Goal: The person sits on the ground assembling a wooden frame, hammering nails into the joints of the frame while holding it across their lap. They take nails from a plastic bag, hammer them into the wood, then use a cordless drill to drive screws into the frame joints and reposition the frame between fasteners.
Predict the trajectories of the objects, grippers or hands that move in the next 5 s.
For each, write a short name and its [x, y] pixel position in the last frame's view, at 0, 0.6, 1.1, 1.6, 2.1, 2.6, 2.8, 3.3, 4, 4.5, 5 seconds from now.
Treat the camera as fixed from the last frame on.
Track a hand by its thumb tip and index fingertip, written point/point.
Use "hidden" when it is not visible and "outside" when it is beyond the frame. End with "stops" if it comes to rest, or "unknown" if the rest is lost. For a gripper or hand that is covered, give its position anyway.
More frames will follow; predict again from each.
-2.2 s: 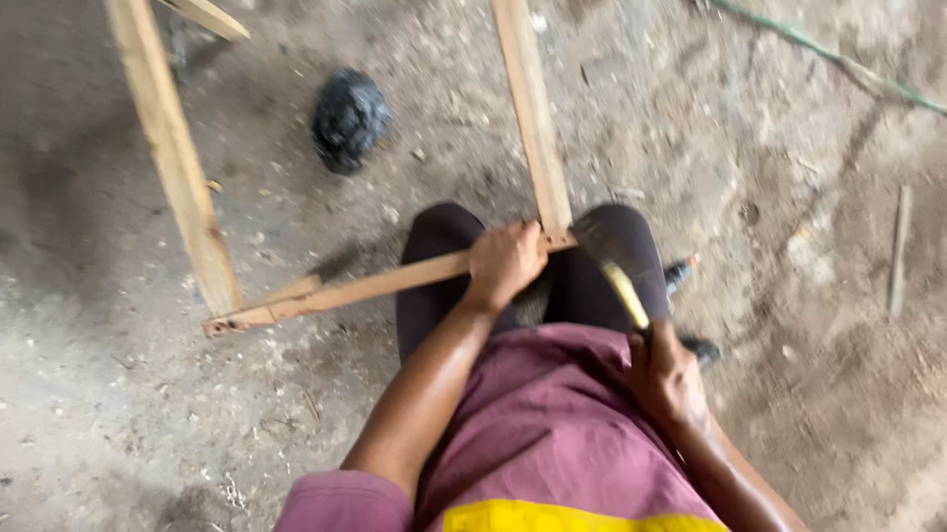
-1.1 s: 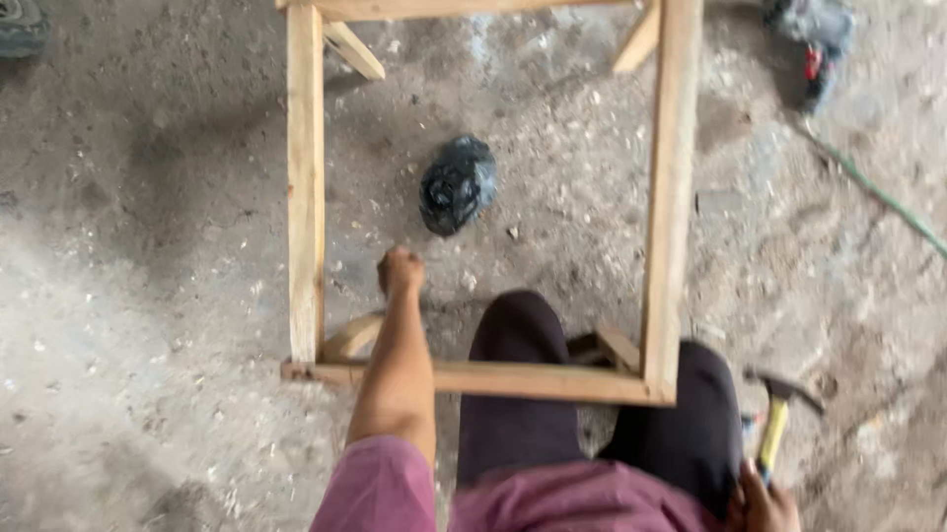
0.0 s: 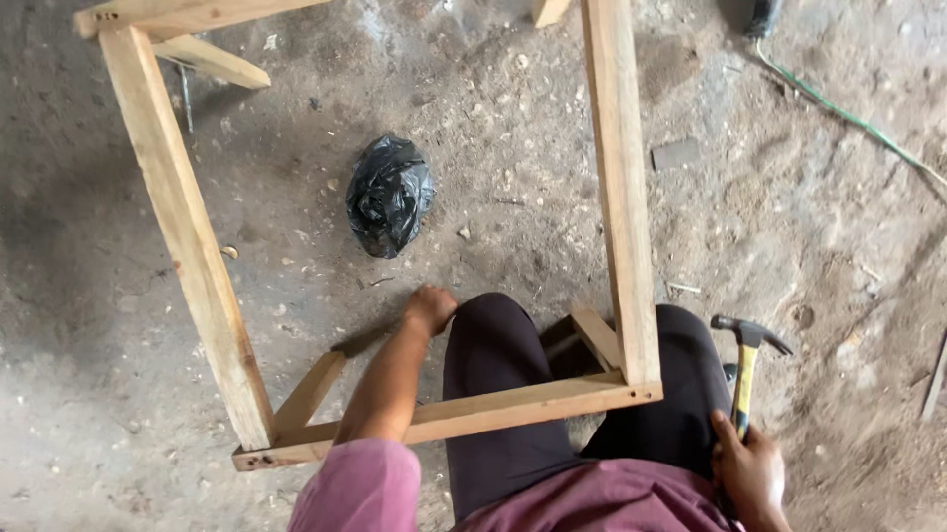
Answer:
claw hammer with yellow and black handle: [744, 380] [739, 375] [745, 385] [743, 383] [722, 413] [701, 464] [677, 413] [700, 406] [706, 415] [689, 402] [714, 383]
square wooden frame with legs: [397, 207] [397, 207] [411, 234] [429, 238] [404, 231] [412, 230] [411, 232] [414, 232] [415, 248] [416, 251] [398, 205]
small metal nail: hidden [537, 333] [609, 374] [612, 379] hidden hidden hidden hidden hidden hidden hidden
left hand: [447, 302]/[446, 305] [522, 343]/[530, 319] [621, 377]/[614, 365] [623, 383]/[616, 370] [588, 385]/[568, 351] [577, 374]/[566, 360] [576, 371]/[566, 359] [570, 362]/[565, 358] [581, 375]/[567, 363] [619, 390]/[594, 348] [478, 249]/[472, 248]
right hand: [714, 416]/[718, 450] [710, 404]/[706, 427] [716, 408]/[706, 421] [715, 405]/[702, 418] [727, 464]/[722, 454] [722, 491]/[719, 479] [705, 458]/[708, 450] [728, 465]/[733, 457] [712, 466]/[712, 463] [684, 451]/[694, 455] [696, 424]/[695, 443]

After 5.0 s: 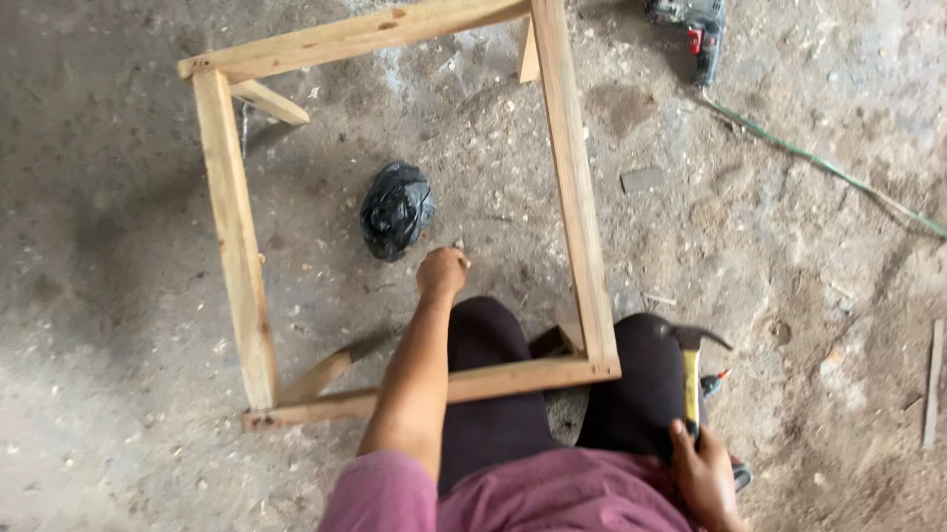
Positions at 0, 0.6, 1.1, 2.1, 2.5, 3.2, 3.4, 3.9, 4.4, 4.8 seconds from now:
claw hammer with yellow and black handle: [691, 384] [704, 408] [692, 388] [681, 361] [689, 365] [666, 393] [664, 395] [653, 407] [643, 418] [682, 450]
square wooden frame with legs: [405, 210] [405, 210] [405, 210] [421, 237] [421, 240] [412, 237] [408, 236] [409, 238] stops
small metal nail: hidden hidden [509, 252] [577, 359] [580, 355] [587, 353] [587, 353] hidden hidden hidden
left hand: [470, 256]/[465, 256] [500, 222]/[503, 214] [518, 251]/[520, 249] [586, 362]/[583, 352] [583, 356]/[580, 346] [590, 358]/[584, 349] [589, 357]/[584, 351] [593, 362]/[587, 356] stops
right hand: [674, 424]/[676, 447] [688, 443]/[699, 456] [676, 427]/[683, 450] [660, 390]/[657, 406] [669, 394]/[662, 409] [666, 443]/[670, 457] [670, 450]/[675, 455] [672, 464]/[685, 455] [674, 472]/[686, 465] [686, 485]/[698, 470]

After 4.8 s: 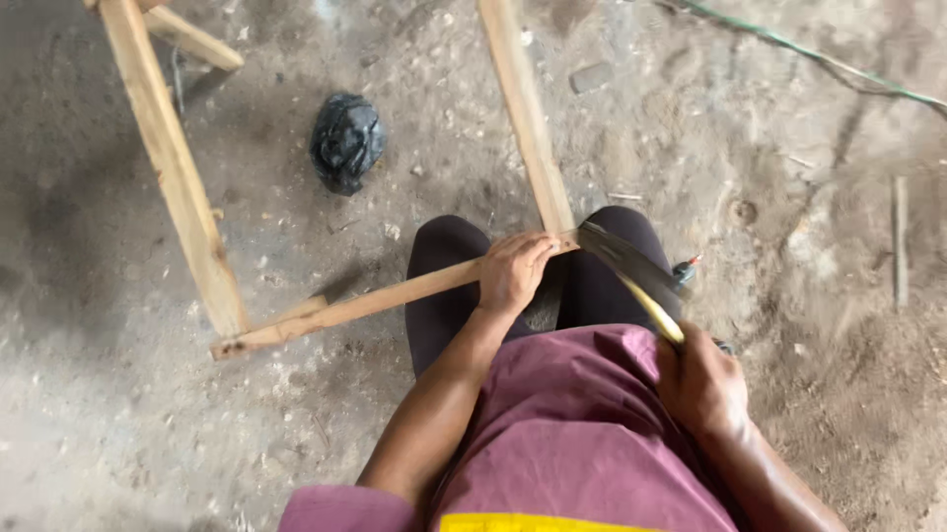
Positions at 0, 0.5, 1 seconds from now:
claw hammer with yellow and black handle: [648, 306] [618, 290] [630, 304]

